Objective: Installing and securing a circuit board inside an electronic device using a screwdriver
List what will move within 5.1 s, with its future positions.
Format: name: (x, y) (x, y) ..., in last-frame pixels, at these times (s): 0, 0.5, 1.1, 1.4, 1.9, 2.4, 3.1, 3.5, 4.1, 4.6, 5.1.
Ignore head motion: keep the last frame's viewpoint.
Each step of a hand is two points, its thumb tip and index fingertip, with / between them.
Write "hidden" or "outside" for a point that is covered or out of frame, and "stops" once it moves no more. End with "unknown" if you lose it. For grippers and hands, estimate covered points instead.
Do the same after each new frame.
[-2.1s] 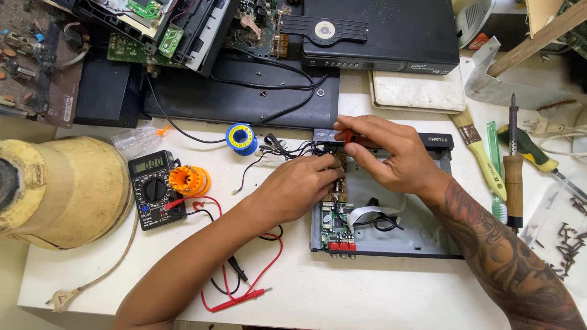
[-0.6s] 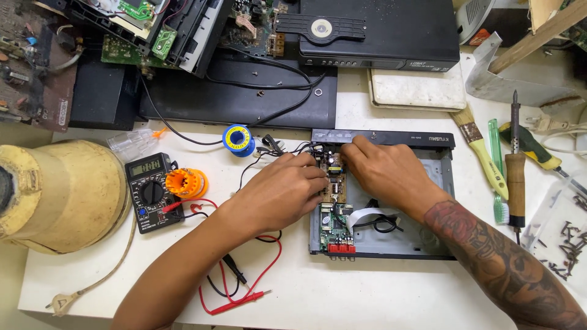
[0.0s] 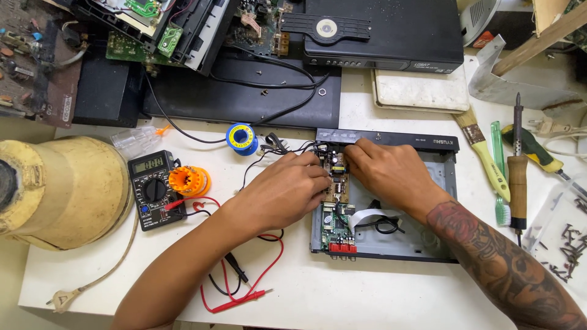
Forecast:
left hand: (325, 197)/(324, 192) (324, 197)/(322, 191) (326, 158)/(328, 145) (319, 152)/(324, 146) (326, 158)/(328, 142) (317, 149)/(321, 151) (317, 149)/(325, 158) (314, 149)/(326, 156) (316, 153)/(322, 160) stops
right hand: (349, 159)/(353, 154) (355, 152)/(350, 146) (342, 151)/(339, 150) stops

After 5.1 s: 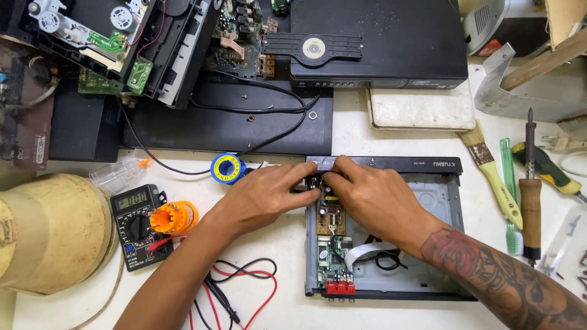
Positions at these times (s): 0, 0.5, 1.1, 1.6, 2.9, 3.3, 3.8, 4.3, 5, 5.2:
red-handled screwdriver: hidden hidden hidden hidden hidden hidden (347, 176) (351, 170) (357, 161) (359, 158)
right hand: (339, 183)/(333, 181) (343, 181)/(332, 181) (339, 179)/(333, 181) (338, 180)/(332, 184) (354, 164)/(348, 156) (349, 185)/(345, 177) (352, 190)/(354, 182) (331, 192)/(329, 190) (333, 178)/(323, 162) (353, 176)/(362, 145)

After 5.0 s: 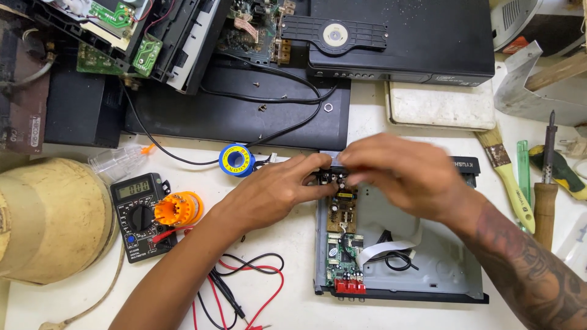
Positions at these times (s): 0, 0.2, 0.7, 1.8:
red-handled screwdriver: (376, 161) (379, 158) (369, 174) (379, 174)
left hand: (316, 180)/(330, 190) (308, 188)/(331, 188) stops
right hand: (349, 178)/(341, 161) (371, 176)/(382, 145) (364, 192)/(369, 171) (400, 194)/(385, 177)

